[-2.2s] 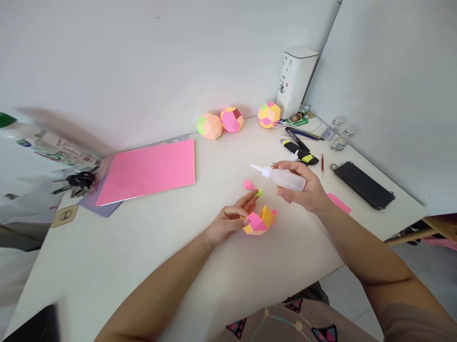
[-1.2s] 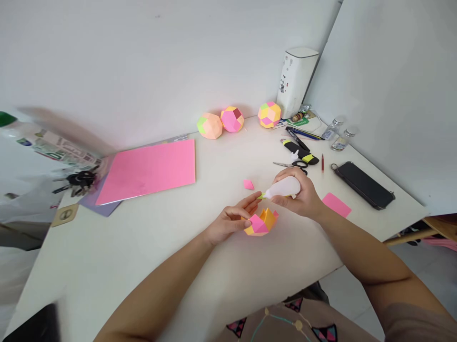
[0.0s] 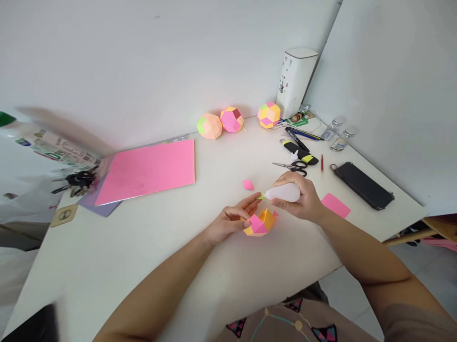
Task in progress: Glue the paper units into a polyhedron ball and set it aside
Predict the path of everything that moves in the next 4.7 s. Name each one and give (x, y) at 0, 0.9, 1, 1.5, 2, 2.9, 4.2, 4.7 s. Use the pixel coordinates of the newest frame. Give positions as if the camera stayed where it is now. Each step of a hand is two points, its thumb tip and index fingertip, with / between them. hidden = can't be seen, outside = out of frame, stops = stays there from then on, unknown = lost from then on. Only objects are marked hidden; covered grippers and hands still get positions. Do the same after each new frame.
translucent white glue bottle: (284, 193) (284, 193) (284, 192) (290, 177) (278, 179) stops
unfinished multicolored paper polyhedron: (260, 221) (260, 221) (260, 221) (260, 222) (261, 224) (260, 227) (259, 231) (259, 232)
left hand: (252, 224)/(254, 224) (252, 223)/(254, 223) (251, 223)/(253, 223) (252, 225)/(253, 226) (252, 225)/(253, 227) (250, 230)/(252, 231) (251, 229)/(251, 233) (251, 229)/(253, 229)
right hand: (269, 204)/(276, 190) (270, 204)/(277, 190) (270, 203)/(277, 189) (282, 180)/(290, 174) (277, 186)/(284, 187) (263, 203)/(271, 211) (259, 208)/(261, 211) (259, 211)/(261, 215)

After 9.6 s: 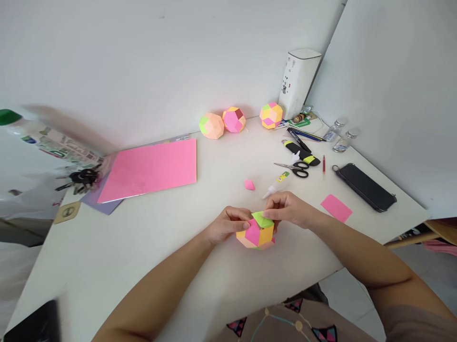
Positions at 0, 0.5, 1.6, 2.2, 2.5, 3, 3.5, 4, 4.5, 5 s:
unfinished multicolored paper polyhedron: (256, 232) (256, 234) (254, 235) (253, 238) (253, 222) (251, 212) (253, 214) (254, 214) (254, 210) (254, 193)
left hand: (250, 225)/(252, 229) (249, 225)/(246, 229) (250, 223)/(245, 228) (251, 222)/(245, 229) (239, 210)/(250, 200) (255, 222)/(251, 198) (254, 220)/(250, 196) (253, 219)/(250, 197) (248, 214)/(243, 194) (236, 192)/(253, 195)
right hand: (262, 215)/(269, 217) (260, 218)/(265, 220) (259, 220)/(266, 223) (256, 227)/(262, 229) (259, 214)/(266, 218) (258, 210)/(262, 217) (253, 230)/(259, 229) (252, 229)/(257, 230) (257, 216)/(256, 216) (261, 216)/(255, 208)

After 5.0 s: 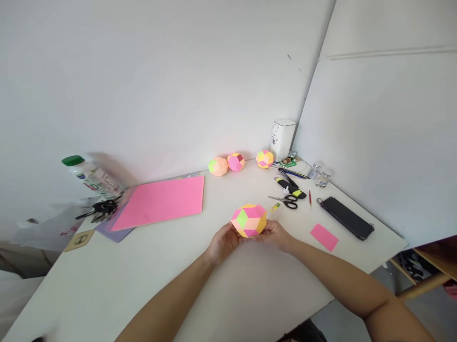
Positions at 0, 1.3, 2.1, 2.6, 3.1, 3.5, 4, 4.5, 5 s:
translucent white glue bottle: (276, 209) (276, 209) (276, 209) (276, 209) (272, 210) (271, 201) (266, 211) (262, 216) (261, 219)
unfinished multicolored paper polyhedron: (249, 220) (247, 227) (252, 237) (250, 240) (251, 247) (250, 246) (250, 246) (252, 248) (249, 253)
left hand: (234, 220)/(248, 223) (244, 238)/(247, 227) (246, 233)/(248, 236) (245, 236)/(245, 239) (247, 242)/(246, 249) (246, 241)/(246, 249) (247, 238)/(246, 245) (249, 244)/(251, 249) (250, 242)/(253, 247)
right hand: (255, 240)/(250, 234) (262, 229)/(249, 217) (259, 228)/(260, 221) (255, 233)/(258, 232) (284, 215)/(267, 207) (273, 210)/(270, 197) (273, 222)/(271, 208) (271, 229)/(266, 215) (271, 238)/(265, 217)

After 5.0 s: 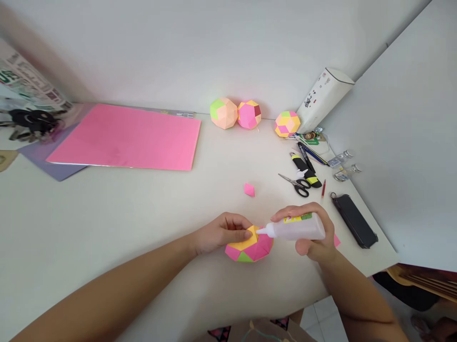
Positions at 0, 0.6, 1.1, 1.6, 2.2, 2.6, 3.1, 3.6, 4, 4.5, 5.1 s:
translucent white glue bottle: (296, 227) (294, 228) (293, 232) (294, 234) (293, 208) (284, 211) (279, 193) stops
left hand: (253, 233)/(254, 238) (253, 235)/(256, 240) (255, 232)/(252, 244) (253, 233)/(251, 243) (253, 231)/(245, 242) (253, 230)/(239, 240) (251, 229)/(238, 240) (251, 231)/(246, 242) stops
right hand: (301, 257)/(293, 218) (297, 255)/(291, 219) (294, 259)/(290, 223) (294, 261)/(288, 225) (300, 205)/(288, 199) (290, 206)/(278, 205) (276, 199)/(290, 198) (272, 202)/(277, 205) (262, 226)/(258, 226) (262, 236)/(258, 228) (262, 236)/(263, 229)

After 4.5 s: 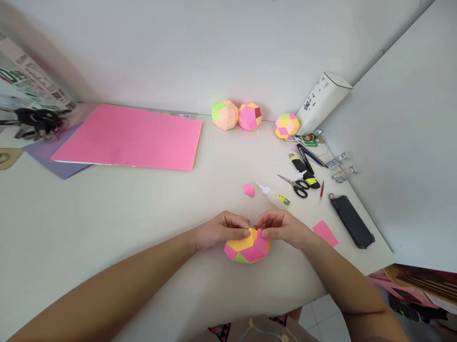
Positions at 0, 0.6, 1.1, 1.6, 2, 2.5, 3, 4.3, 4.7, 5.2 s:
unfinished multicolored paper polyhedron: (247, 246) (247, 246) (247, 247) (247, 250) (247, 249) (256, 218) (255, 222) (258, 249) (255, 252) (259, 240)
left hand: (251, 234)/(248, 242) (251, 232)/(248, 240) (251, 233)/(244, 243) (252, 236)/(244, 246) (251, 216)/(251, 243) (243, 211)/(252, 209) (240, 203)/(251, 217) (254, 237)/(257, 224) (257, 251)/(254, 240) (251, 240)/(253, 242)
right hand: (262, 234)/(258, 227) (262, 234)/(263, 228) (262, 236)/(262, 229) (257, 237)/(258, 230) (260, 237)/(262, 230) (276, 211)/(279, 209) (270, 222)/(271, 212) (258, 234)/(256, 222) (261, 230)/(260, 228) (274, 221)/(263, 227)

